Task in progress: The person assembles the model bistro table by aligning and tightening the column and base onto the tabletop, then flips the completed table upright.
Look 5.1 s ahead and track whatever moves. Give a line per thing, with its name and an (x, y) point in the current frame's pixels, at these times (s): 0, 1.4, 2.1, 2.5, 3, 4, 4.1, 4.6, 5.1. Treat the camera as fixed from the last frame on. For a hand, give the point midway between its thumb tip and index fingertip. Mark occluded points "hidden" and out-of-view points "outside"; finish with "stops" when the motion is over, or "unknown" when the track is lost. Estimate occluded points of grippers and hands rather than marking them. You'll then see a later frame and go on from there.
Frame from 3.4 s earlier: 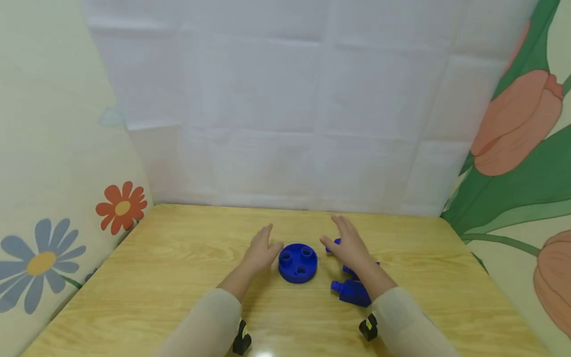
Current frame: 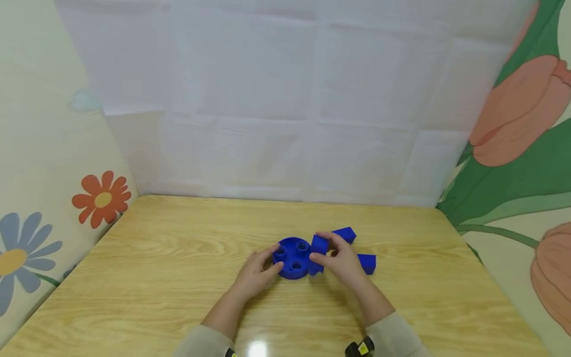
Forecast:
blue square leg with threaded tip: (318, 253) (297, 252) (296, 252) (298, 251) (298, 252) (304, 251) (304, 252) (304, 255) (304, 258)
right hand: (294, 242) (273, 241) (276, 242) (277, 239) (285, 237) (285, 241) (286, 241) (292, 245) (284, 249)

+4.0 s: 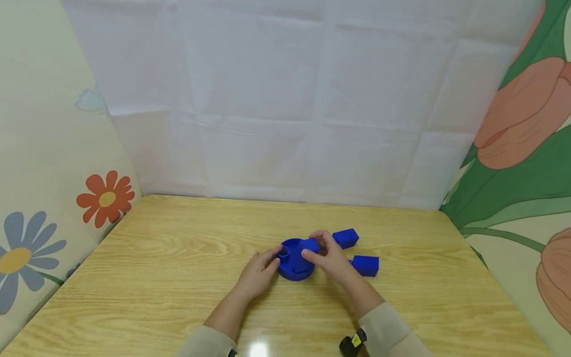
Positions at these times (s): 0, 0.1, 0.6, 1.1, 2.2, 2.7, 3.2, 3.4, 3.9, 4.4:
blue square leg with threaded tip: (307, 253) (307, 253) (307, 256) (307, 259) (302, 261) (299, 261) (296, 259) (296, 258) (298, 255) (299, 253)
right hand: (288, 242) (289, 242) (295, 246) (287, 251) (280, 253) (273, 254) (277, 249) (279, 247) stops

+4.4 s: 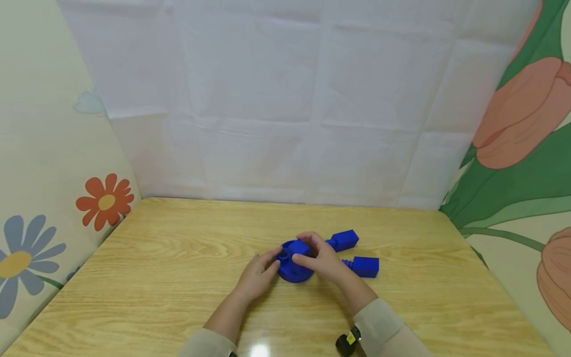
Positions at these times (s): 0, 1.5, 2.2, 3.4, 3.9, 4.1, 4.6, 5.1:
right hand: (277, 244) (288, 245) (293, 250) (280, 256) (280, 255) (280, 255) (288, 249) (334, 240)

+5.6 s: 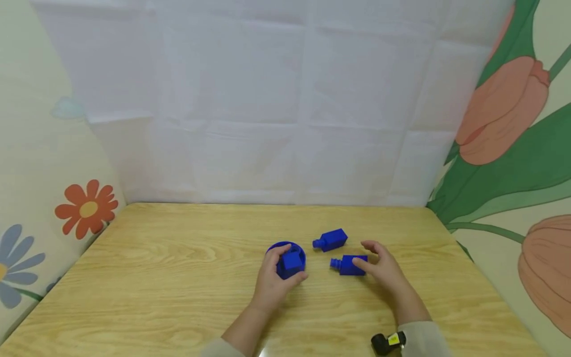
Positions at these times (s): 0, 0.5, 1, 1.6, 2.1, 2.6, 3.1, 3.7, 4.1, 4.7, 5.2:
blue square leg with threaded tip: (291, 263) (290, 263) (282, 264) (272, 261) (270, 259) stops
blue square leg with threaded tip: (351, 265) (352, 265) (353, 259) (357, 249) (351, 249) (336, 250) (312, 247) (300, 251) stops
left hand: (281, 257) (280, 256) (271, 253) (260, 253) (257, 251) (255, 253) (251, 250) stops
right hand: (338, 249) (337, 259) (338, 256) (338, 239) (329, 238) (315, 237) (292, 235) (281, 239) (278, 241) (284, 238) (285, 241)

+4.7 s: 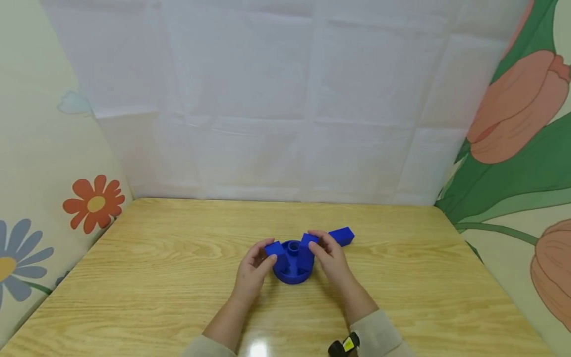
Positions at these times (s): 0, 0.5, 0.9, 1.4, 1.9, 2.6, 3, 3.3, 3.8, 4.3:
right hand: (291, 236) (292, 239) (301, 240) (301, 247) (300, 249) (295, 253) (297, 253) (290, 254) (282, 250) (285, 246)

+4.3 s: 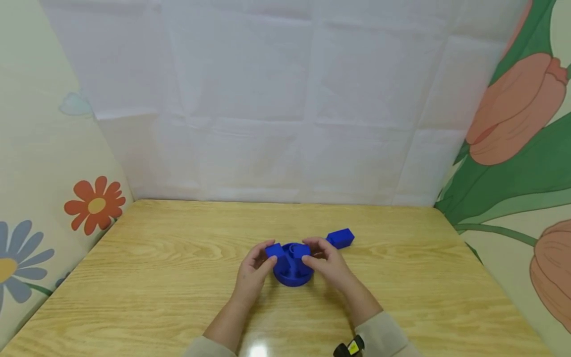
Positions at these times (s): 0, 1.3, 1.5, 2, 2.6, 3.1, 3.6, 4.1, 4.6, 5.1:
right hand: (285, 247) (284, 242) (285, 242) (292, 243) (295, 246) (301, 249) (295, 252) (290, 250) stops

